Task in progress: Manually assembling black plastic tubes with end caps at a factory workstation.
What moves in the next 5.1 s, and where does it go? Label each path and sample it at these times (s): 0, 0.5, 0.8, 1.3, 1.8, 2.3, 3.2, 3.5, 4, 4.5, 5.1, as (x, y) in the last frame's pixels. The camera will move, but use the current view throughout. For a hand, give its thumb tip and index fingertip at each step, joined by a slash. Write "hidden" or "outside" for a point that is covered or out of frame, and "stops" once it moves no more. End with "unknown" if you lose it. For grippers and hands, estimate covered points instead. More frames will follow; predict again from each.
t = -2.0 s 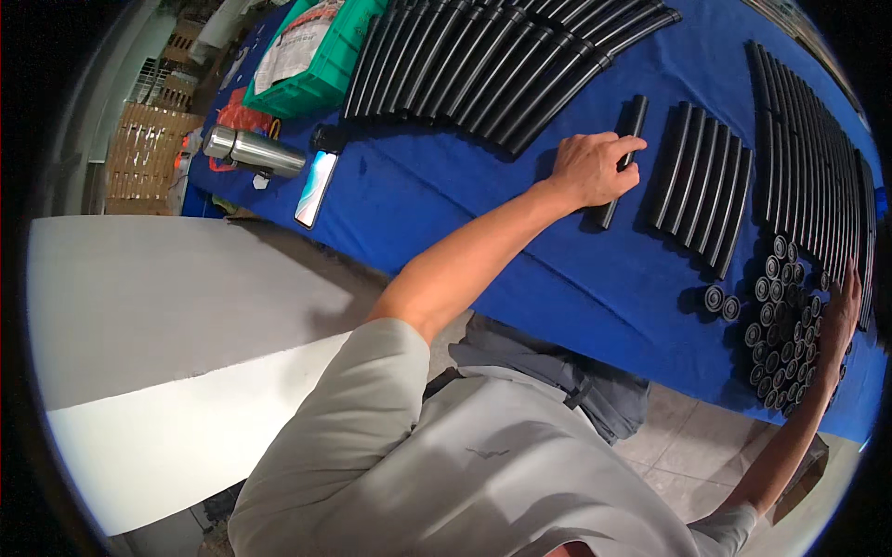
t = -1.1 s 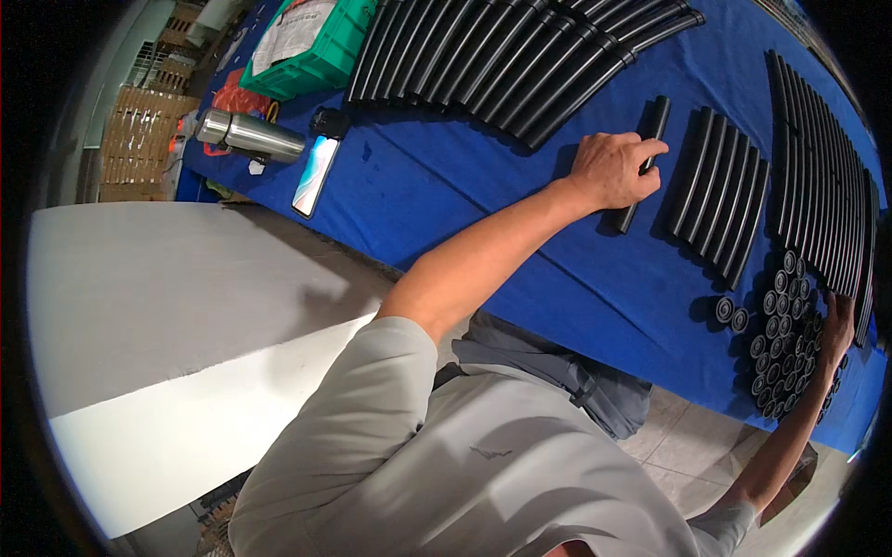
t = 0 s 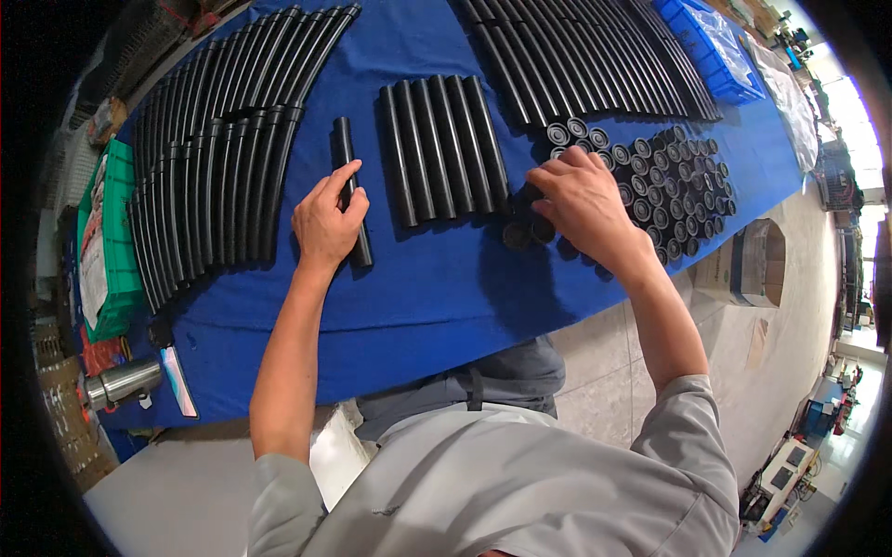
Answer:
black plastic tube: (353, 192) (350, 193) (349, 194) (350, 195) (335, 222) (339, 321) (353, 326) (360, 330) (319, 321) (343, 323) (365, 326)
left hand: (358, 190)/(356, 162) (355, 191)/(354, 164) (355, 192)/(353, 165) (355, 192)/(354, 165) (333, 218)/(333, 198) (334, 331)/(316, 307) (356, 344)/(333, 313) (347, 361)/(337, 334) (301, 329)/(305, 309) (341, 334)/(321, 309) (348, 355)/(330, 316)
right hand: (537, 204)/(540, 184) (598, 137)/(596, 129) (564, 127)/(568, 114) (577, 150)/(593, 141) (505, 309)/(511, 283) (372, 340)/(333, 305) (375, 339)/(348, 310) (382, 347)/(350, 326) (377, 330)/(347, 293) (385, 331)/(345, 310) (384, 345)/(356, 321)

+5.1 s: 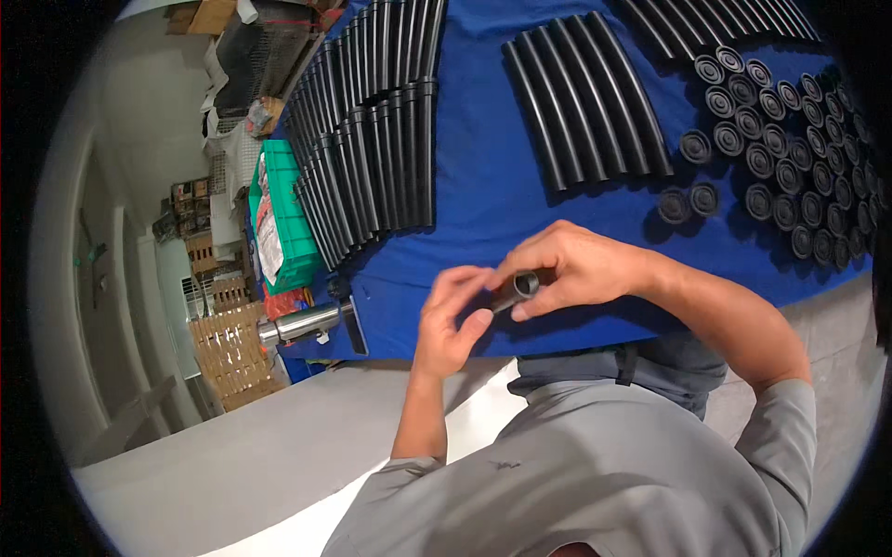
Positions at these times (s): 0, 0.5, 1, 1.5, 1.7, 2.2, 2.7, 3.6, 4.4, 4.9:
black plastic tube: (510, 292) (471, 264) (469, 261) (440, 259) (465, 280) (497, 319) (425, 289) (460, 260) (461, 267) (459, 269)
round black end cap: (675, 205) (674, 204) (673, 203) (537, 233) (530, 228) (512, 216) (504, 222) (552, 238) (560, 246) hidden
left hand: (492, 318)/(482, 279) (472, 269)/(487, 241) (483, 267)/(486, 238) (453, 295)/(474, 246) (476, 328)/(473, 279) (463, 333)/(489, 299) (435, 295)/(435, 266) (485, 263)/(474, 239) (504, 264)/(487, 242) (499, 275)/(480, 249)
right hand: (521, 315)/(498, 289) (570, 290)/(579, 236) (687, 220)/(673, 175) (552, 238)/(528, 212) (533, 226)/(511, 200) (546, 305)/(521, 270) (504, 247)/(492, 214) (542, 259)/(527, 234) (552, 262)/(536, 228) (531, 276)/(516, 241)

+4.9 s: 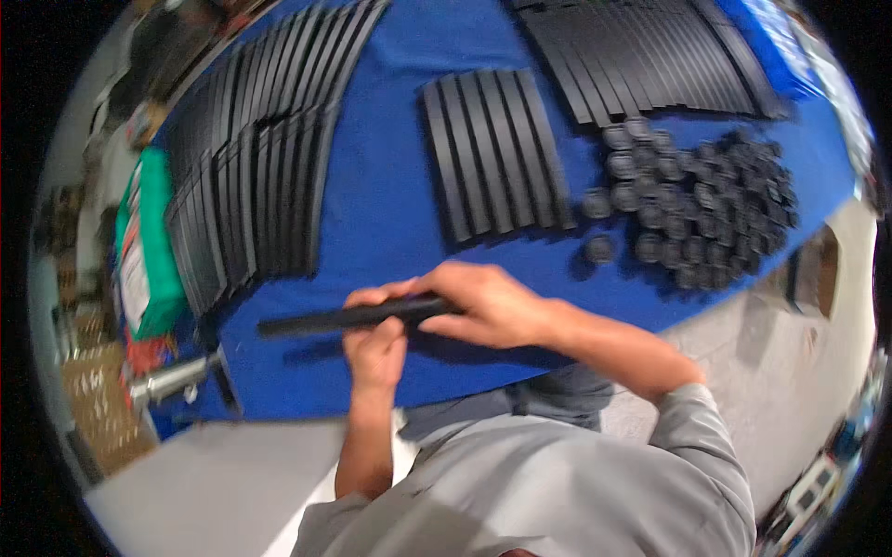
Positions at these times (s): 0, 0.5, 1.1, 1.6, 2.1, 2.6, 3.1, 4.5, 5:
left hand: (397, 323)/(375, 295) (341, 329)/(338, 301) (338, 328)/(336, 302) (340, 326)/(338, 300) (343, 322)/(344, 299) (346, 327)/(342, 302) (341, 322)/(340, 296) stops
right hand: (433, 324)/(417, 289) (425, 321)/(419, 289) (417, 329)/(412, 298) (421, 327)/(416, 298) (419, 331)/(415, 300) (422, 336)/(419, 314) (420, 330)/(414, 303) (419, 323)/(413, 292) (420, 326)/(414, 295)

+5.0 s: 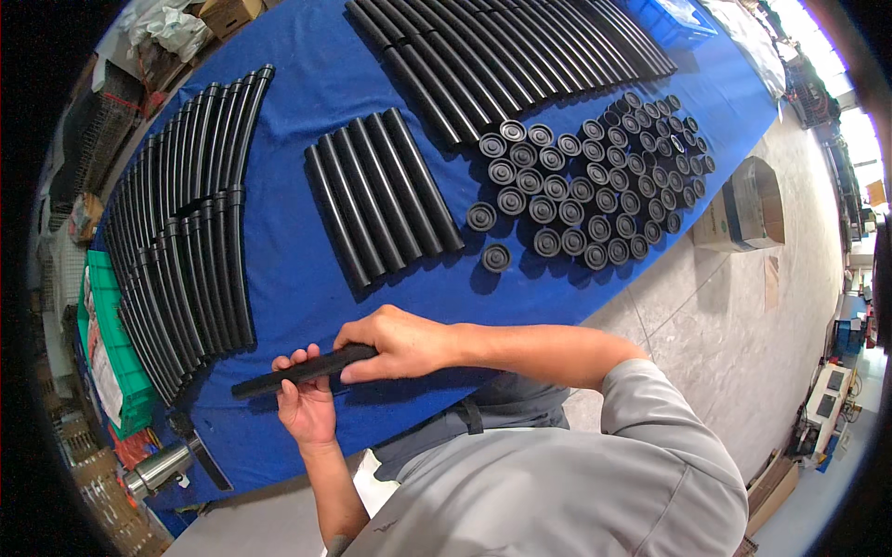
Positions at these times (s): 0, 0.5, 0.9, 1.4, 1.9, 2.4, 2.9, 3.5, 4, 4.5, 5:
black plastic tube: (305, 370) (306, 368) (307, 369) (306, 370) (305, 370) (306, 372) (305, 371) (313, 369) (322, 371) (332, 350) (368, 328)
round black end cap: (365, 352) hidden hidden hidden hidden (367, 353) (374, 386) (381, 418) (393, 439) (429, 380) (465, 341)
left hand: (285, 385)/(285, 359) (282, 381)/(284, 356) (284, 382)/(285, 355) (286, 384)/(285, 360) (290, 383)/(284, 360) (293, 385)/(285, 358) (289, 386)/(285, 357) (292, 374)/(295, 337) (302, 381)/(309, 330) (319, 354)/(316, 325) (365, 349)/(358, 304)
right hand: (353, 373)/(341, 347) (354, 374)/(339, 345) (354, 372)/(340, 346) (353, 371)/(345, 347) (354, 371)/(343, 348) (356, 373)/(343, 348) (353, 371)/(343, 347) (476, 278)/(484, 238) (424, 407)/(409, 351) (414, 376)/(403, 348) (448, 348)/(439, 327)

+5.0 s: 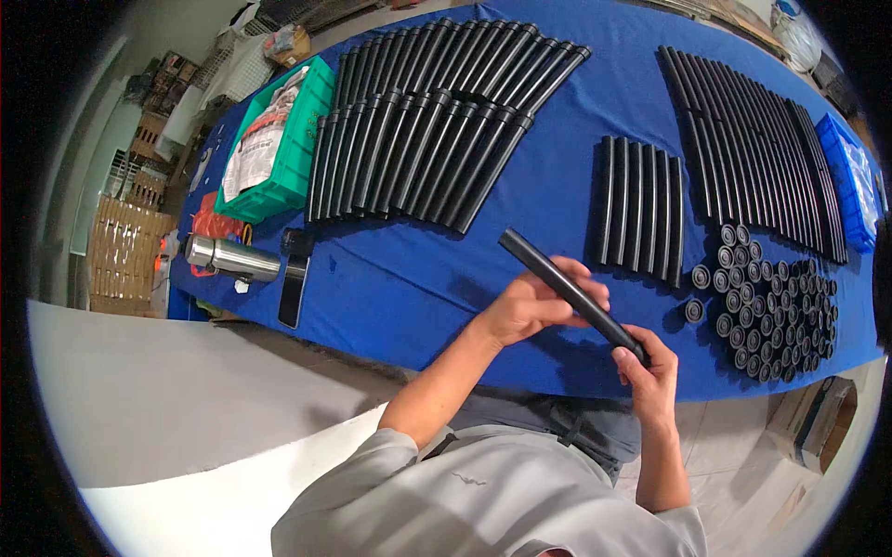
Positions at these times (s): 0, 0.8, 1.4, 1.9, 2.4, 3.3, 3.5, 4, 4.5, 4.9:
black plastic tube: (573, 294) (527, 104) (508, 61) (512, 60) (512, 60) hidden hidden hidden hidden hidden
round black end cap: (636, 354) (585, 68) (540, 31) (544, 30) (544, 30) hidden hidden hidden hidden hidden
left hand: (570, 306)/(583, 270) (531, 118)/(527, 86) (523, 62)/(524, 48) (538, 69)/(529, 42) (436, 334)/(433, 309) (436, 317)/(432, 300) (436, 315)/(432, 300) (435, 320)/(431, 305) (431, 322)/(427, 308) (447, 323)/(442, 309)
right hand: (614, 351)/(614, 333) (608, 354)/(625, 318) (617, 356)/(625, 335) (618, 347)/(626, 328) (622, 352)/(631, 346) (632, 334)/(638, 332) (633, 333)/(638, 331) (632, 337)/(637, 334) (627, 334)/(632, 329) (643, 340)/(645, 336)

